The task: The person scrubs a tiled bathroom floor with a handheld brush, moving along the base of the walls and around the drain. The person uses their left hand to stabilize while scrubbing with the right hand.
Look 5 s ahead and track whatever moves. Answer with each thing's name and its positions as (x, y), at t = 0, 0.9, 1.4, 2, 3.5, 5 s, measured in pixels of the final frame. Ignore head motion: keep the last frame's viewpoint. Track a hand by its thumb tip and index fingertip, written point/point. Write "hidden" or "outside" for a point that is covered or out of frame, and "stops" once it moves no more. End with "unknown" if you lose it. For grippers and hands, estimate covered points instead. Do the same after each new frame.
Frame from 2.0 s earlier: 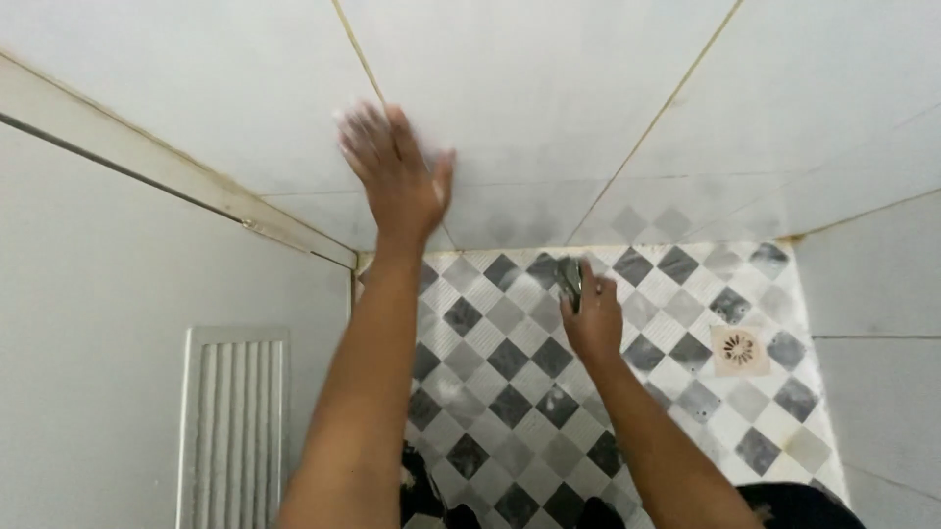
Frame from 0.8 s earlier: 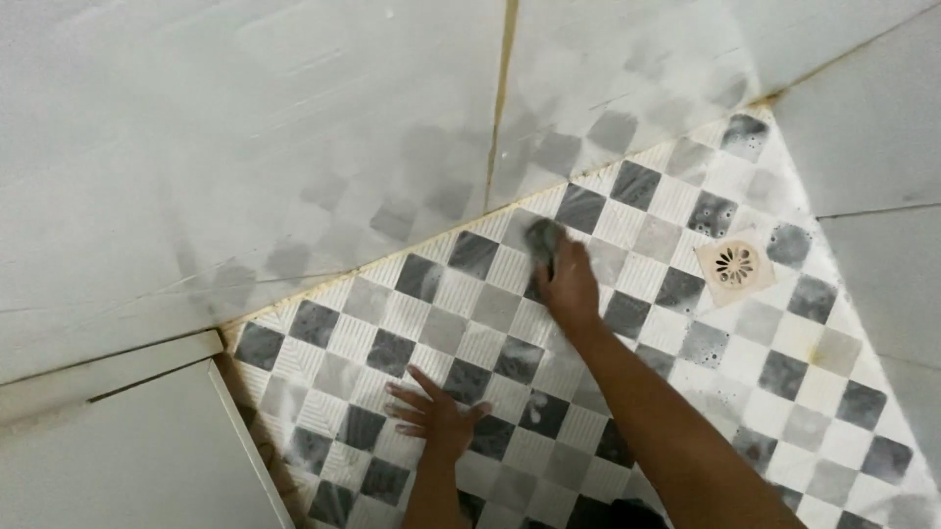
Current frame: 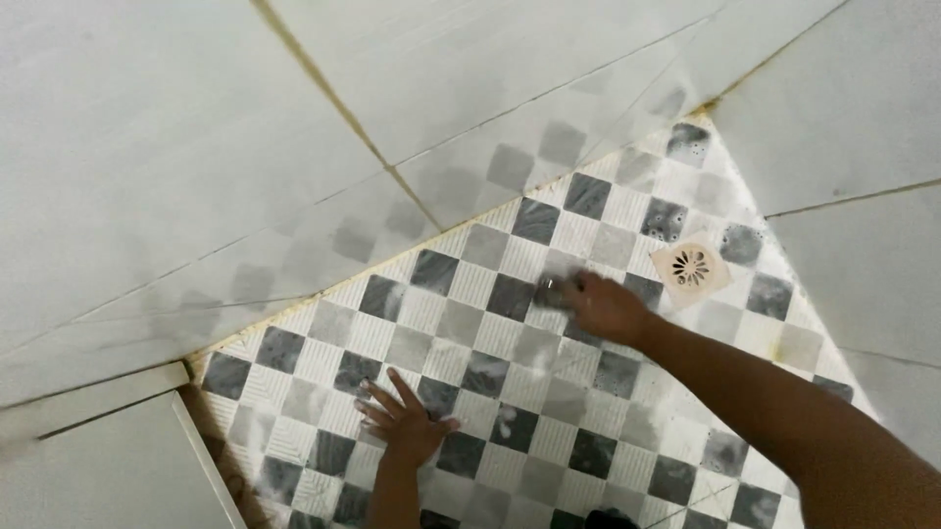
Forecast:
dark green scrub brush: (556, 292) (538, 298) (557, 281) (574, 295) (608, 174) (536, 229)
left hand: (466, 415)/(388, 371) (497, 409)/(418, 350) (496, 404)/(415, 349) (505, 406)/(422, 352) (508, 413)/(446, 337) (484, 409)/(435, 328)
right hand: (563, 314)/(540, 280) (550, 302)/(559, 263) (578, 286)/(585, 252) (596, 300)/(603, 268) (611, 180)/(650, 157) (535, 254)/(555, 222)

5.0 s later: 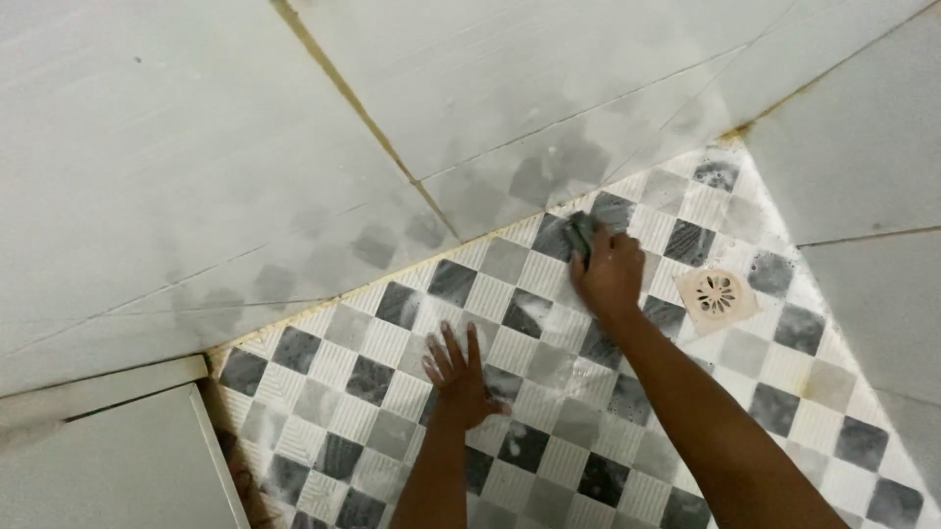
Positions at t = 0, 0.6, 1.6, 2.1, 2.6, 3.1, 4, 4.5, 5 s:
dark green scrub brush: (581, 237) (530, 253) (582, 230) (551, 254) (515, 261) (513, 259) (506, 295) (523, 280) (538, 276)
left hand: (508, 413)/(467, 327) (508, 412)/(463, 325) (505, 406)/(462, 321) (506, 404)/(459, 321) (506, 403)/(460, 321) (499, 396)/(458, 321) (501, 401)/(456, 324) (497, 398)/(452, 322) (511, 394)/(451, 329)
right hand: (578, 262)/(601, 232) (535, 275)/(556, 243) (577, 253)/(600, 228) (549, 280)/(562, 239) (519, 291)/(526, 249) (513, 290)/(521, 249) (509, 311)/(509, 270) (521, 296)/(526, 258) (536, 295)/(544, 250)

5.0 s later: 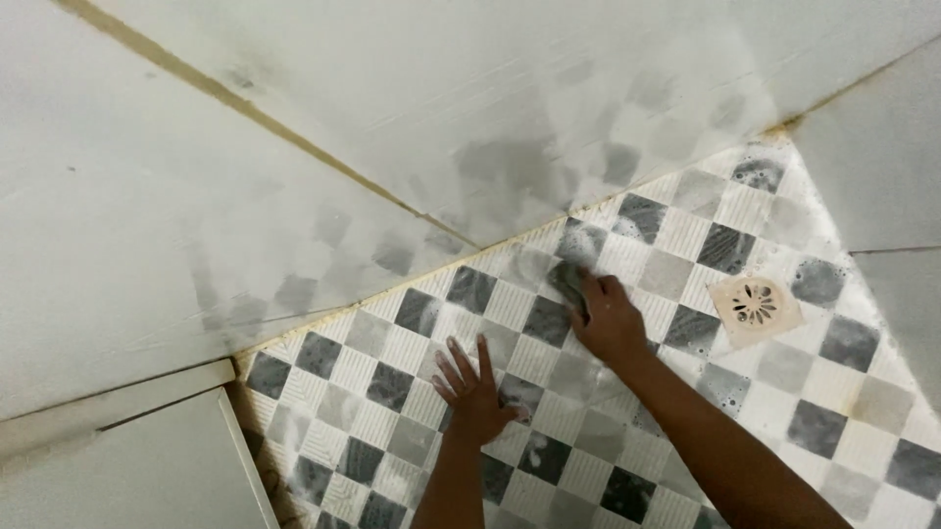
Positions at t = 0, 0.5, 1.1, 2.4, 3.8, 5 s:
dark green scrub brush: (569, 287) (589, 269) (626, 227) (629, 310) (617, 310) (600, 315)
right hand: (567, 306)/(576, 259) (581, 291)/(596, 253) (613, 249)/(641, 216) (625, 328)/(640, 282) (628, 327)/(643, 286) (594, 345)/(601, 308)

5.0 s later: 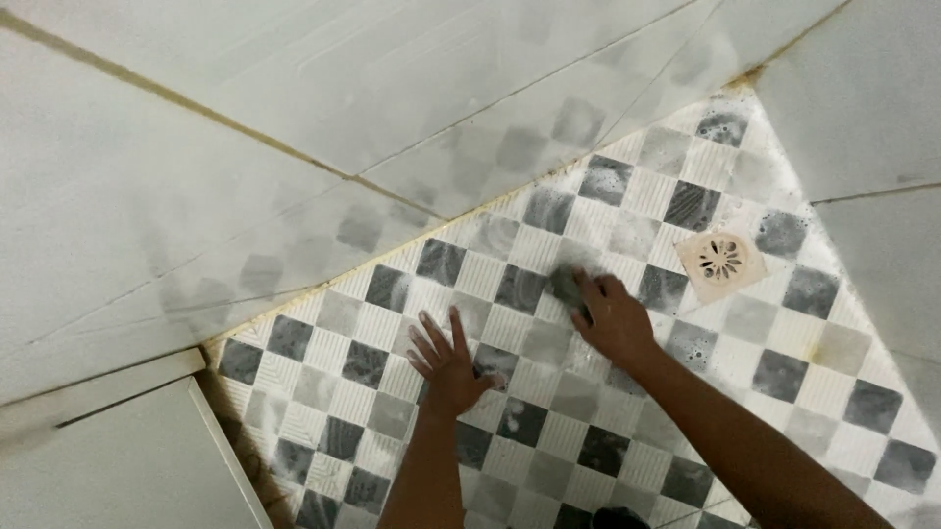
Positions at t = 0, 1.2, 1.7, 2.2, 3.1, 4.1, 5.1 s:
dark green scrub brush: (569, 289) (500, 260) (494, 252) (484, 249) (487, 266) (494, 246) (427, 327)
left hand: (499, 381)/(451, 308) (497, 377)/(447, 304) (492, 379)/(442, 306) (495, 381)/(430, 313) (455, 391)/(366, 354) (448, 400)/(363, 361) (443, 396)/(358, 357)
right hand: (564, 320)/(569, 283) (510, 290)/(512, 247) (501, 277)/(507, 233) (490, 276)/(492, 233) (485, 294)/(474, 251) (484, 273)/(480, 225) (436, 344)/(427, 307)

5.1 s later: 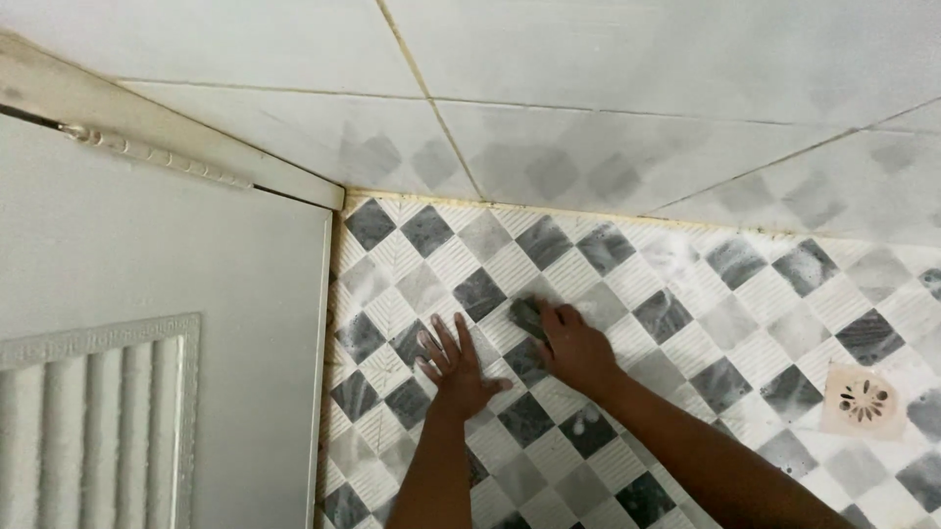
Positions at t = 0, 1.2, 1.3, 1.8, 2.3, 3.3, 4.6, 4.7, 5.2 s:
dark green scrub brush: (529, 317) (515, 287) (520, 297) (504, 292) (454, 277) (382, 313) (473, 258) (424, 239) (411, 221)
left hand: (515, 385)/(456, 313) (521, 310)/(496, 290) (522, 315)/(503, 293) (516, 312)/(493, 295) (475, 298)/(452, 287) (411, 323)/(388, 325) (478, 271)/(457, 261) (450, 253)/(425, 245) (442, 237)/(413, 225)
right hand: (532, 336)/(537, 299) (626, 320)/(657, 271) (628, 321)/(657, 271) (640, 320)/(665, 269) (644, 321)/(666, 269) (650, 317)/(672, 266) stops

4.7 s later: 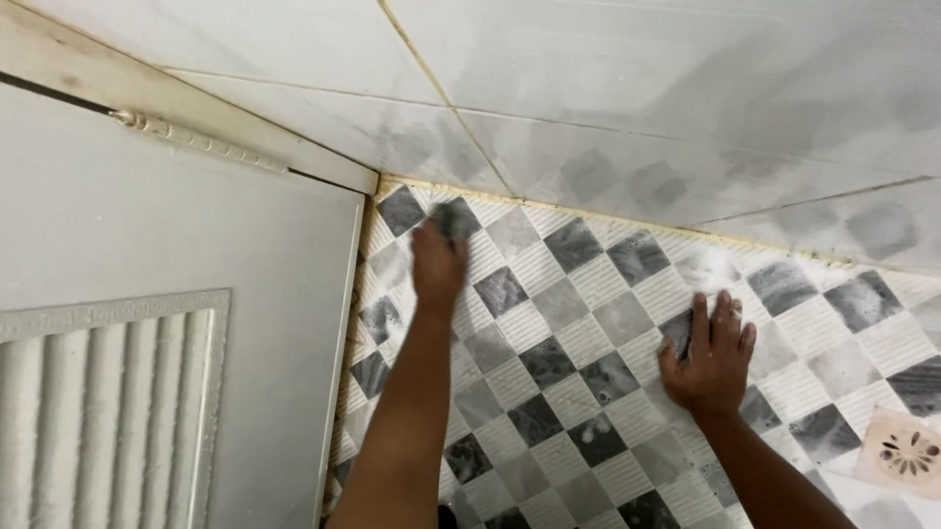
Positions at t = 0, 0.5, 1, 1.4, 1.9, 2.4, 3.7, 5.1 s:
dark green scrub brush: (447, 225) (437, 204) (403, 199) (503, 286) (625, 356) (564, 369) (628, 388) (786, 355)
left hand: (472, 243)/(448, 231) (466, 225)/(438, 209) (431, 213)/(404, 196) (500, 301)/(488, 281) (615, 357)/(607, 329) (562, 374)/(543, 350) (598, 400)/(597, 380) (609, 352)/(573, 305)
right hand: (667, 338)/(699, 293) (671, 340)/(701, 294) (678, 346)/(706, 300) (676, 347)/(706, 299) (655, 350)/(686, 303) (651, 349)/(681, 306) (629, 411)/(634, 359) (762, 376)/(760, 375)

